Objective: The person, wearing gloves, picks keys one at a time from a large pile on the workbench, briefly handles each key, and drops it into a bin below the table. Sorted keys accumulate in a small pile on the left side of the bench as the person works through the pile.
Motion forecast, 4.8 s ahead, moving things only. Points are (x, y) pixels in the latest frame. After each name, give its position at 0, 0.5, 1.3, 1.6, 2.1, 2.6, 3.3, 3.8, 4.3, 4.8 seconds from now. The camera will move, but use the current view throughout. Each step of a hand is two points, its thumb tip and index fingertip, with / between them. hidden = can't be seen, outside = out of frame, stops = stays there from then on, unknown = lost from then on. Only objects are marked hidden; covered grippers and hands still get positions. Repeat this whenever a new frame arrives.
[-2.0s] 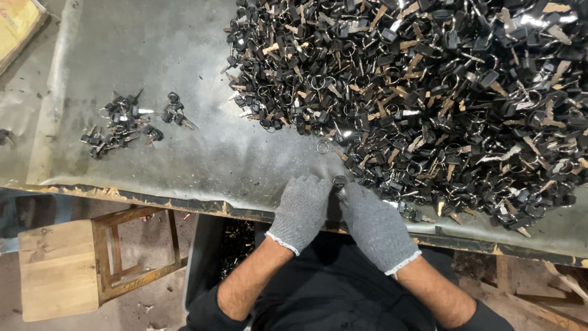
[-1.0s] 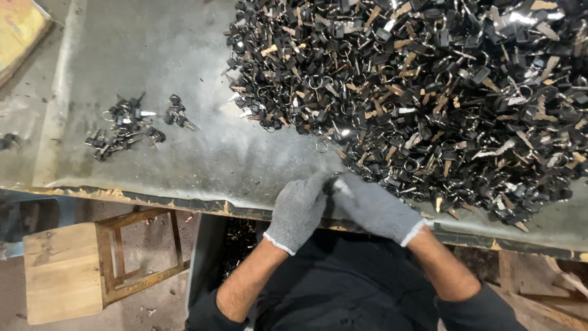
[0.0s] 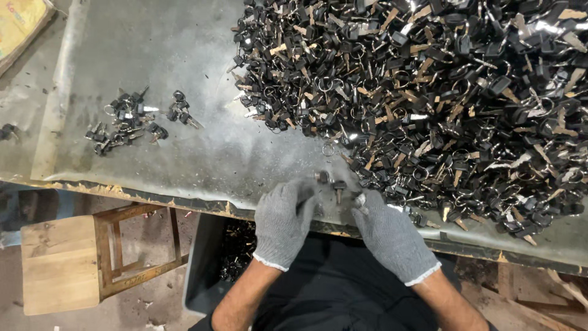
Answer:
black-headed keys on a ring: (331, 181) (340, 186) (325, 177) (164, 141) stops
left hand: (319, 200)/(309, 185) (334, 199)/(326, 188) (312, 186)/(313, 179) (348, 170)/(354, 157) (332, 195)/(335, 179) (328, 197)/(325, 192) stops
right hand: (354, 211)/(364, 200) (352, 215)/(358, 190) (347, 207)/(358, 201) (347, 213)/(355, 201) (351, 213)/(360, 204) (343, 207)/(353, 196) (363, 210)/(361, 197) (354, 201)/(363, 195) (347, 207)/(356, 198) (346, 206)/(354, 193)

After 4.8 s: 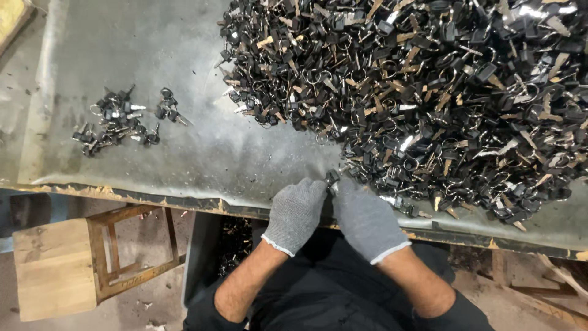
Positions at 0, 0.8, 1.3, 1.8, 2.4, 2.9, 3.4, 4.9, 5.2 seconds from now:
left hand: (321, 194)/(321, 188) (319, 195)/(319, 180) (321, 201)/(314, 202) (323, 208)/(320, 203) (323, 187)/(313, 170) (317, 191)/(315, 183) (317, 191)/(317, 183) (323, 197)/(315, 199) (320, 195)/(312, 197)
right hand: (339, 199)/(347, 185) (336, 190)/(342, 184) (339, 205)/(344, 198) (344, 207)/(349, 184) (338, 207)/(344, 177) (335, 197)/(343, 186) (335, 192)/(344, 183) (337, 206)/(345, 192) (343, 202)/(346, 183)

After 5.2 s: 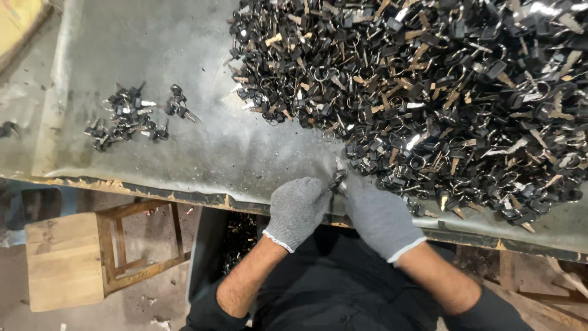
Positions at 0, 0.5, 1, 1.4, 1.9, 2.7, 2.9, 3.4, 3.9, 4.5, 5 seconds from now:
black-headed keys on a ring: (338, 179) (152, 152) stops
black-headed keys on a ring: hidden hidden (332, 171) (339, 175) (334, 171) (335, 171) (339, 170) (337, 171) (339, 186) hidden hidden
left hand: (326, 193)/(318, 195) (346, 159)/(347, 145) (343, 182)/(326, 182) (333, 187)/(333, 181) (327, 188)/(328, 180) (327, 189)/(327, 183) (328, 189)/(327, 181) (326, 189)/(325, 182) (327, 200)/(323, 200) (361, 179)/(344, 170) (334, 184)/(328, 163)
right hand: (349, 201)/(353, 182) (353, 211)/(358, 185) (348, 213)/(357, 200) (345, 208)/(359, 197) (344, 199)/(352, 186) (346, 197)/(356, 187) (347, 196)/(353, 185) (344, 195)/(351, 174) (340, 208)/(345, 199) (350, 224)/(358, 214) (345, 216)/(362, 180)

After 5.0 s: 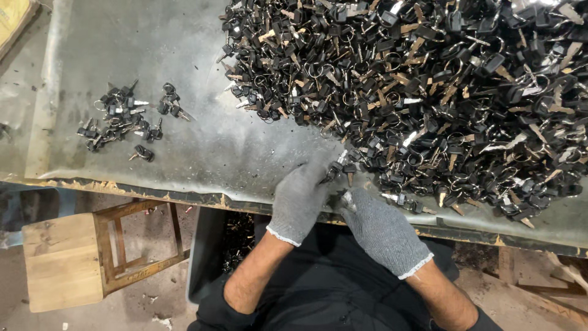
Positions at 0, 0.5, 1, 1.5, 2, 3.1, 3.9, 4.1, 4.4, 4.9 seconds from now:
black-headed keys on a ring: (340, 169) (337, 168) (335, 173) (338, 174) (335, 169) (338, 176) (332, 177) (333, 177) (334, 176) (310, 166)
left hand: (332, 182)/(325, 161) (329, 186)/(323, 181) (322, 187)/(330, 176) (323, 188)/(323, 185) (323, 190)/(322, 179) (325, 190)/(318, 190) (326, 191)/(320, 194) (323, 195)/(318, 192) (321, 193)/(318, 194) (302, 175)/(295, 181)
right hand: (343, 213)/(359, 176) (342, 199)/(348, 186) (340, 191)/(346, 184) (344, 192)/(350, 184) (344, 191)/(351, 175) (351, 204)/(352, 193) (346, 196)/(351, 171) (344, 201)/(351, 171) (338, 194)/(350, 164) (342, 201)/(352, 171)

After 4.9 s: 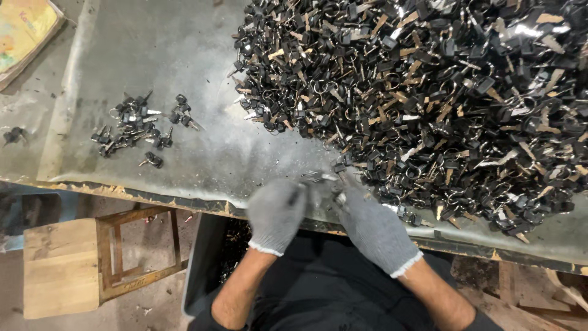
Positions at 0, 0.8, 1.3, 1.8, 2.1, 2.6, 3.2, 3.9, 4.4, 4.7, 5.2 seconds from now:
black-headed keys on a ring: (313, 177) (217, 150) stops
black-headed keys on a ring: (341, 165) (338, 188) (336, 179) (338, 192) (337, 191) (340, 188) hidden hidden hidden hidden hidden
left hand: (305, 186)/(298, 191) (330, 198)/(329, 195) (325, 202)/(334, 187) (328, 209)/(323, 209) (332, 206)/(326, 207) (342, 190)/(344, 179) (330, 193)/(329, 188) (328, 197)/(328, 186) (329, 198)/(326, 195) (324, 201)/(331, 178) (327, 201)/(323, 196)
right hand: (343, 213)/(353, 184) (344, 201)/(349, 176) (337, 205)/(341, 185) (347, 211)/(354, 204) (349, 206)/(356, 188) (343, 224)/(351, 213) (355, 205)/(354, 192) (350, 209)/(356, 173) (349, 197)/(356, 174) (344, 207)/(351, 199) (347, 213)/(354, 188)

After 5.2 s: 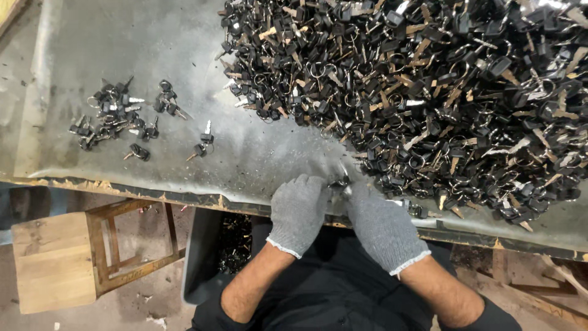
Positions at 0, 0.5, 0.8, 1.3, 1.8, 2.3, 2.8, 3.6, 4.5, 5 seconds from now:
black-headed keys on a ring: (340, 182) (337, 173) (340, 177) (154, 158) stops
black-headed keys on a ring: hidden hidden hidden hidden hidden (355, 174) (335, 172) (336, 170) (336, 173) (339, 174)
left hand: (325, 190)/(320, 185) (328, 197)/(321, 197) (328, 194)/(322, 194) (337, 151)/(334, 137) (324, 157)/(315, 150) (348, 185)/(348, 173) (329, 188)/(325, 182) (330, 190)/(327, 190) (331, 185)/(330, 177) (322, 188)/(324, 160)
right hand: (346, 202)/(353, 176) (346, 195)/(354, 174) (348, 196)/(356, 171) (343, 199)/(348, 176) (346, 207)/(353, 175) (353, 202)/(363, 193) (341, 197)/(349, 177) (358, 187)/(361, 182) (346, 194)/(348, 166) (346, 198)/(352, 191)

